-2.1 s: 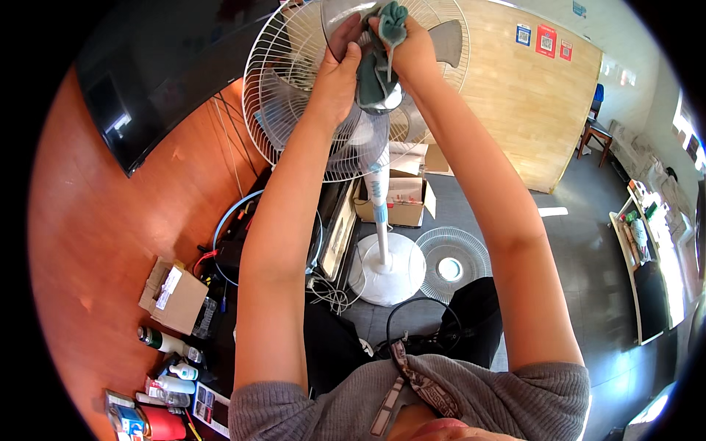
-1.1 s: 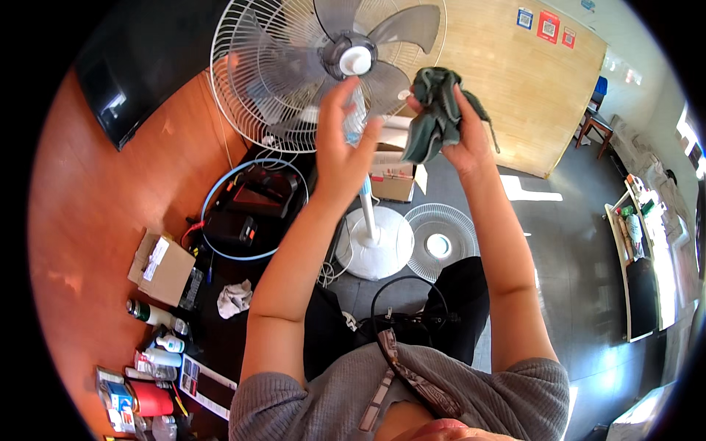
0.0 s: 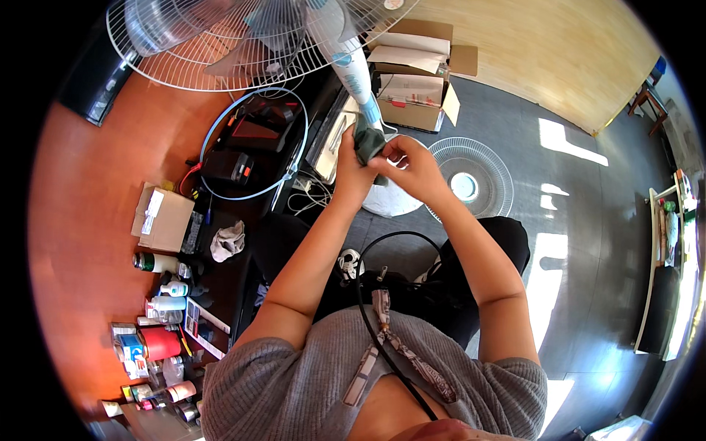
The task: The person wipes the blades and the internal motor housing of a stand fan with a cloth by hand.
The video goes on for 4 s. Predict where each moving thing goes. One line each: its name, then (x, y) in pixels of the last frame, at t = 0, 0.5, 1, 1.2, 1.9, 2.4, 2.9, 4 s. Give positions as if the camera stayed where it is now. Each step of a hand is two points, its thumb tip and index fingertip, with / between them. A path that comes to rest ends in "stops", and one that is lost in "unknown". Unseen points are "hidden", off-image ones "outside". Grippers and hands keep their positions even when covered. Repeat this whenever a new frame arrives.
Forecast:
dark green cleaning cloth: (370, 146) (379, 160) (391, 157) (397, 182) (294, 80) outside outside (215, 34)
translucent gray fan blade assembly: (259, 17) (259, 17) (259, 17) (259, 17) (259, 17) outside outside outside
left hand: (386, 154)/(362, 124) (359, 141)/(367, 138) (379, 151)/(368, 146) (379, 144)/(382, 135) (316, 57)/(320, 44) unknown
right hand: (378, 161)/(388, 156) (398, 141)/(391, 141) (402, 120)/(397, 117) (357, 144)/(351, 135) outside outside outside outside

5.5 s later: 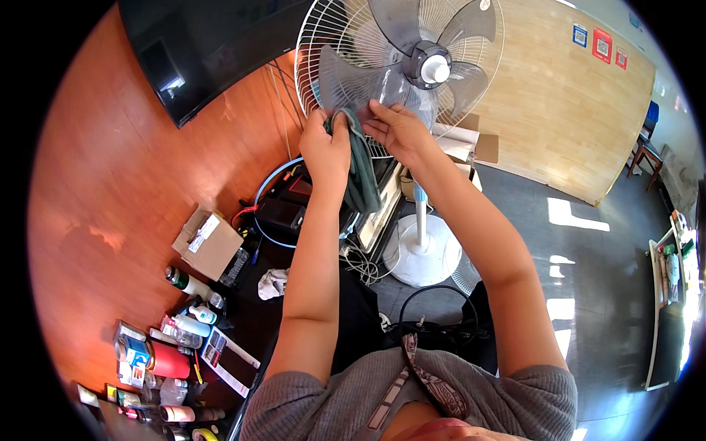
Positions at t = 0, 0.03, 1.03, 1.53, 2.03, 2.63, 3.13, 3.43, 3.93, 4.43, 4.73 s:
dark green cleaning cloth: (359, 163) (357, 165) (384, 141) (367, 147) (333, 161) (380, 167) (376, 153) (355, 166) (330, 183) (380, 165) (348, 169)
left hand: (338, 116)/(334, 115) (336, 117)/(333, 117) (386, 86)/(379, 75) (368, 99)/(370, 88) (336, 118)/(343, 106) (373, 80)/(361, 84) (366, 102)/(354, 105) (352, 121)/(343, 121) (342, 127)/(337, 124) (376, 105)/(375, 91) (344, 128)/(349, 113)
right hand: (375, 102)/(370, 108) (373, 102)/(370, 108) (375, 121)/(374, 121) (371, 119)/(368, 119) (384, 119)/(380, 123) (370, 123)/(367, 120) (386, 122)/(384, 125) stops

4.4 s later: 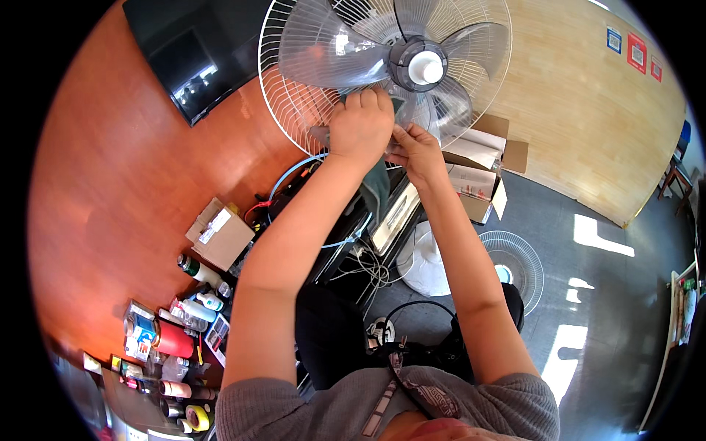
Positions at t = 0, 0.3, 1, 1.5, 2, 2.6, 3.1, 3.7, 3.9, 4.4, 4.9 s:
dark green cleaning cloth: (377, 176) (342, 179) (335, 177) (318, 190) (349, 205) (424, 216) (427, 133) (425, 131) (434, 132) (421, 138) (431, 135)
translucent gray fan blade assembly: (419, 65) (411, 64) (425, 66) (428, 67) (433, 76) (433, 76) (426, 68) (407, 61) (406, 63) stops
left hand: (376, 111)/(374, 95) (339, 136)/(344, 119) (353, 141)/(355, 126) (331, 141)/(336, 126) (343, 147)/(347, 142) (413, 178)/(426, 183) (380, 120)/(371, 101) (393, 116)/(377, 89) (400, 116)/(383, 90) (396, 116)/(384, 96) (409, 114)/(394, 95)
right hand: (394, 126)/(392, 130) (394, 126)/(392, 132) (404, 125)/(400, 130) (400, 124)/(395, 128) (419, 145)/(413, 141) (450, 191)/(429, 183) (429, 125)/(428, 108) (408, 103)/(396, 95) (410, 103)/(399, 96) (416, 102)/(399, 94) (419, 101)/(421, 89)

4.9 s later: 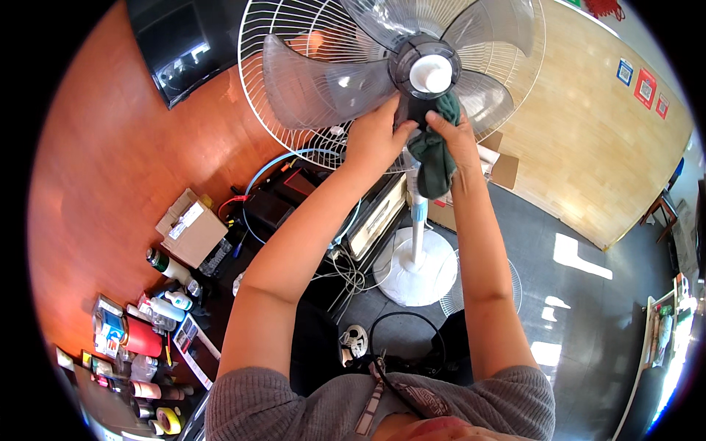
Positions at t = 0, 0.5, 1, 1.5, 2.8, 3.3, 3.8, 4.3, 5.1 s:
dark green cleaning cloth: (435, 149) (430, 184) (448, 169) (428, 147) (426, 183) (453, 145) (429, 115) (430, 158) (409, 123)
translucent gray fan blade assembly: (426, 69) (442, 77) (449, 76) (450, 76) (444, 74) (460, 77) (461, 74) (455, 74) (452, 77)
left hand: (415, 123)/(401, 98) (423, 123)/(411, 94) (421, 126)/(411, 91) (419, 131)/(404, 91) (422, 131)/(404, 101) (418, 137)/(415, 101) (403, 137)/(413, 124) (407, 140)/(415, 129) (384, 123)/(402, 124)
right hand: (428, 110)/(430, 95) (422, 153)/(417, 146) (461, 138)/(443, 137) (443, 107)/(414, 101) (416, 142)/(395, 146) (441, 147)/(453, 129) (432, 137)/(431, 112) (428, 171)/(427, 147) (409, 146)/(406, 128)

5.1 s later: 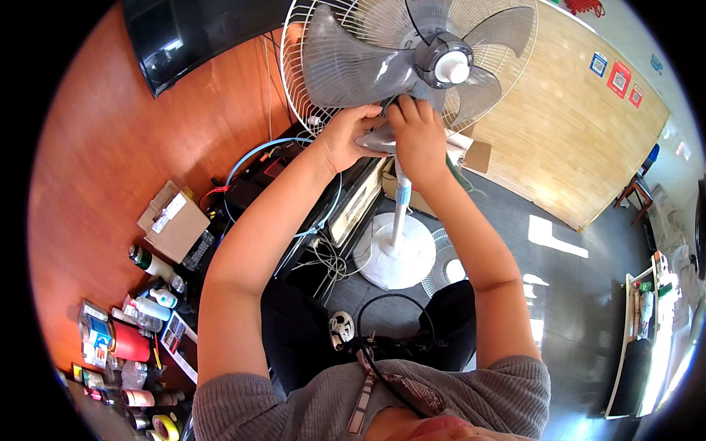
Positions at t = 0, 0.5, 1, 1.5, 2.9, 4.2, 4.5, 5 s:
dark green cleaning cloth: (397, 106) (405, 161) (362, 160) (448, 105) (435, 157) (377, 196) (406, 167) (443, 171)
translucent gray fan blade assembly: (446, 63) (438, 59) (422, 53) (441, 62) (445, 59) (433, 55) (422, 54) (402, 50)
left hand: (374, 105)/(388, 107) (364, 104)/(388, 118) (364, 112)/(387, 123) (389, 126)/(400, 124) (395, 128)/(411, 133) (404, 136)/(406, 126) (397, 136)/(401, 133) (388, 134)/(393, 132)
right hand: (397, 126)/(394, 110) (412, 141)/(409, 114) (371, 169)/(362, 151) (439, 106)/(443, 104) (434, 165)/(435, 149) (404, 148)/(391, 149) (426, 144)/(416, 142) (452, 158)/(447, 152)

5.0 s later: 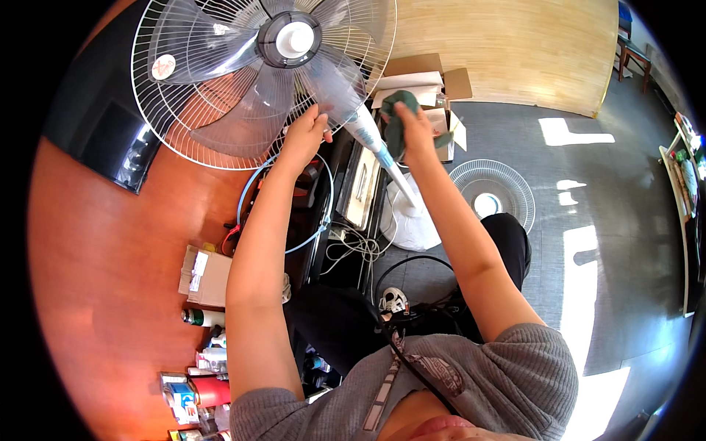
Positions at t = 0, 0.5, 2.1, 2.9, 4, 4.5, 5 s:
dark green cleaning cloth: (399, 119) (341, 123) (358, 77) (334, 151) (377, 68) (360, 141) (356, 148)
translucent gray fan blade assembly: (290, 40) (309, 29) (312, 27) (309, 29) (306, 37) stops
left hand: (324, 116)/(331, 111) (328, 103)/(334, 106) (331, 134)/(322, 106) (329, 93)/(328, 79) (330, 108)/(332, 82) (339, 102)/(339, 79) (340, 103)/(340, 80)
right hand: (401, 103)/(395, 99) (330, 148)/(327, 136) (330, 99)/(314, 86) (350, 161)/(339, 151) (348, 57)/(351, 54) (376, 95)/(361, 97) (357, 98)/(344, 115)

